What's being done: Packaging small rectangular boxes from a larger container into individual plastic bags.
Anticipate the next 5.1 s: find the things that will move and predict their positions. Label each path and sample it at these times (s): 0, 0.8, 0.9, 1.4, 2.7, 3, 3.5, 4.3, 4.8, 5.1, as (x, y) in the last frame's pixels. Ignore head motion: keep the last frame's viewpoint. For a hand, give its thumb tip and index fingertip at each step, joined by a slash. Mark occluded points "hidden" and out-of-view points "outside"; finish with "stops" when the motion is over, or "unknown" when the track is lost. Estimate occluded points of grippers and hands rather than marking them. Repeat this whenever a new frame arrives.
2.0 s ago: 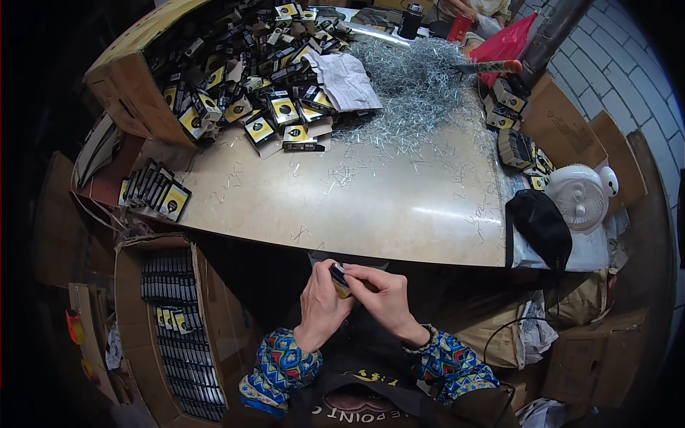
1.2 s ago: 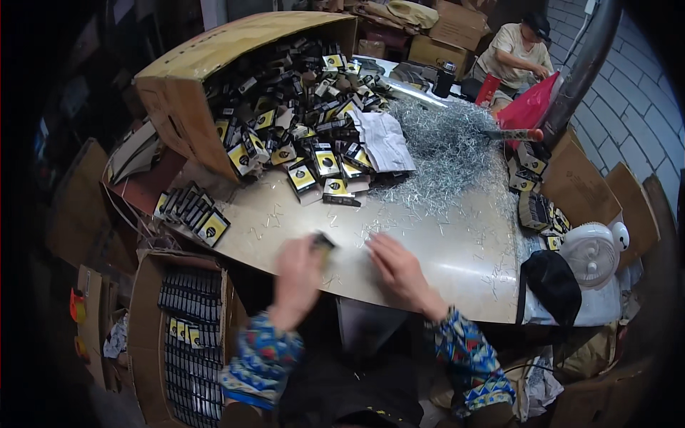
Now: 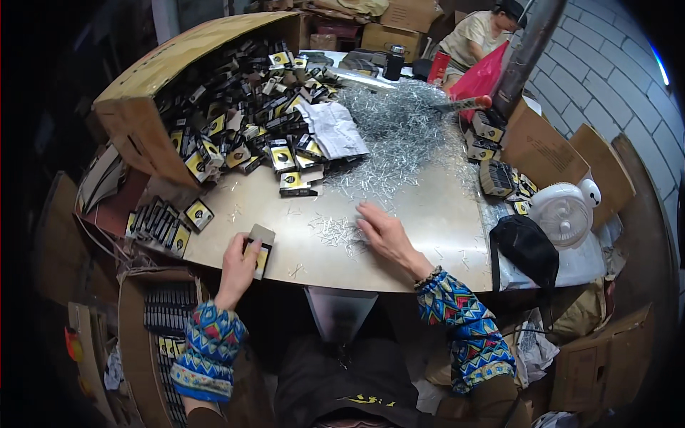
small black and yellow box: (258, 254) (337, 357) (336, 358) (330, 358) (326, 326) stops
bunch of silver paper clips: (340, 230) (331, 299) (330, 322) hidden hidden hidden hidden hidden hidden hidden
left hand: (258, 243)/(255, 239) (338, 349)/(336, 343) (335, 350)/(334, 344) (339, 363)/(322, 341) unknown
right hand: (356, 227)/(353, 209) (334, 304)/(328, 279) (347, 308)/(331, 289) (343, 364)/(330, 347) (336, 328)/(335, 313) (337, 330)/(337, 311) (338, 331)/(335, 312) (333, 322)/(329, 313) (332, 314)/(330, 311) (338, 313)/(334, 314)

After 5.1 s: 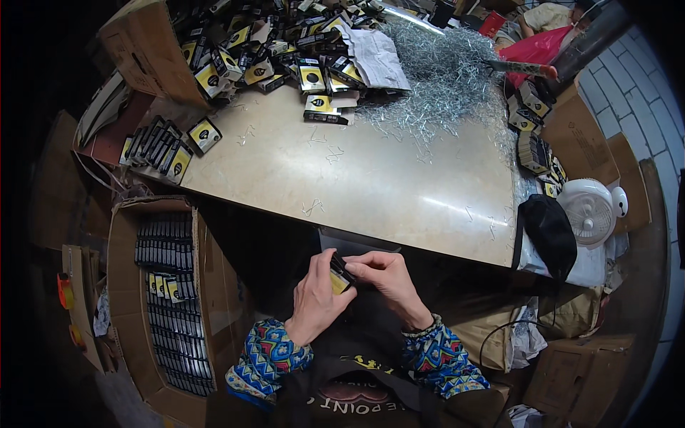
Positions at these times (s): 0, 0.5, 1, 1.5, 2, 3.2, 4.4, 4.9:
small black and yellow box: (203, 136) (203, 136) (203, 136) (202, 135) (210, 148) (203, 157) stops
small black and yellow box: (340, 275) (343, 277) (330, 271) (190, 170) (192, 154) stops
small black and yellow box: (320, 105) (320, 105) (320, 105) (320, 105) (320, 105) (346, 157) (308, 288) (336, 308)
bunch of silver paper clips: hidden hidden hidden hidden hidden (394, 126) (382, 185) (353, 207)
left hand: (350, 290)/(330, 249) (350, 287)/(334, 261) (350, 279)/(326, 247) (201, 178)/(185, 165) (178, 159)/(162, 153) (340, 177)/(323, 149) (288, 269)/(298, 262) (338, 298)/(335, 292)
right hand: (351, 263)/(346, 262) (352, 261)/(349, 260) (342, 274)/(341, 265) (216, 155)/(193, 130) (228, 178)/(230, 130) (376, 142)/(379, 125) (384, 180)/(389, 158) (334, 204)/(338, 179)

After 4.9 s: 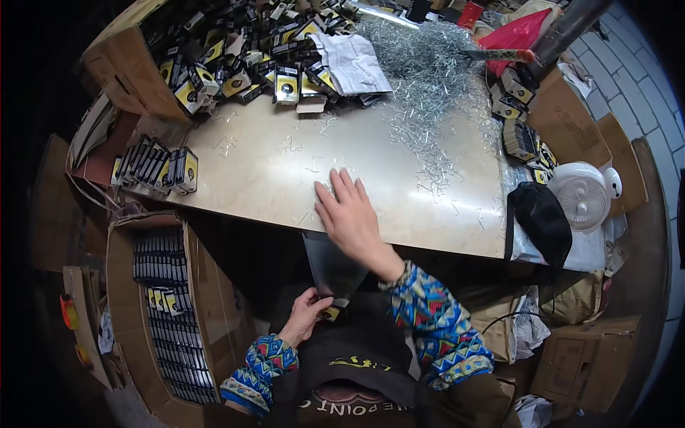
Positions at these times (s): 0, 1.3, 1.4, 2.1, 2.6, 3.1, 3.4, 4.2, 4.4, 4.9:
small black and yellow box: (329, 310) (318, 304) (322, 299) (329, 288) (310, 257) hidden hidden (210, 139) stops
small black and yellow box: (311, 93) (311, 93) (311, 93) (311, 93) (311, 93) (308, 97) (334, 98) (271, 239) (281, 290) (328, 310)
small black and yellow box: (286, 87) (286, 87) (286, 87) (286, 87) (286, 87) (287, 81) (282, 91) (272, 118) stops
bunch of silver paper clips: hidden hidden hidden hidden hidden (433, 152) (455, 150) (366, 168) (355, 174) (335, 181)
left hand: (331, 300)/(328, 295) (335, 311)/(306, 280) (340, 304)/(314, 274) (341, 299)/(321, 268) (311, 261)/(294, 235) (293, 99)/(315, 89) (295, 107)/(316, 90) (258, 213)/(269, 206) (271, 277)/(278, 268) (326, 298)/(329, 292)
right hand: (317, 207)/(319, 182) (325, 311)/(321, 295) (331, 295)/(330, 279) (338, 285)/(334, 271) (334, 262)/(330, 246) (435, 160)/(434, 154) (438, 145)/(446, 133) (366, 169)/(368, 149) (363, 154)/(368, 131) (317, 181)/(319, 153)

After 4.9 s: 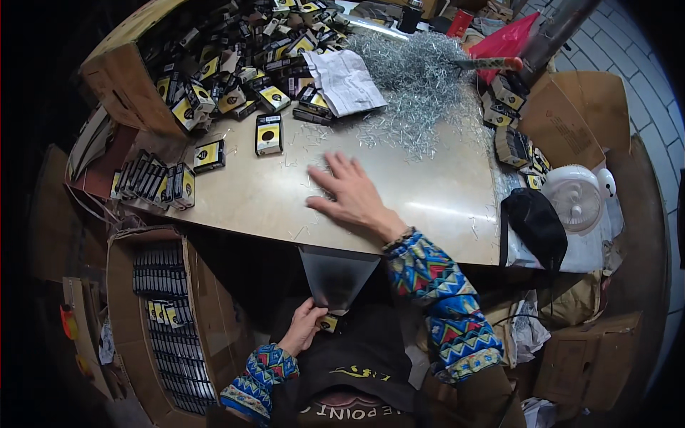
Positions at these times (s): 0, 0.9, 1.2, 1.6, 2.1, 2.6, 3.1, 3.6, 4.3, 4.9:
small black and yellow box: (209, 156) (209, 156) (209, 156) (209, 156) (209, 156) (209, 156) (209, 156) (209, 156) (209, 156) (223, 164)
small black and yellow box: (329, 320) (327, 323) (306, 324) (322, 306) (318, 298) (320, 290) (319, 289) (317, 288) (265, 252) (183, 183)
left hand: (327, 309)/(330, 303) (338, 325)/(317, 301) (316, 334)/(298, 307) (336, 315)/(304, 280) (335, 306)/(313, 280) (341, 304)/(311, 272) (337, 298)/(317, 271) (332, 294)/(313, 267) (284, 252)/(260, 227) (201, 195)/(183, 186)
right hand: (317, 196)/(318, 168) (337, 321)/(324, 306) (331, 334)/(320, 320) (331, 299)/(336, 273) (329, 303)/(331, 277) (347, 287)/(351, 282) (332, 298)/(330, 275) (331, 288)/(328, 274) (290, 234)/(285, 225) (243, 188)/(219, 161)

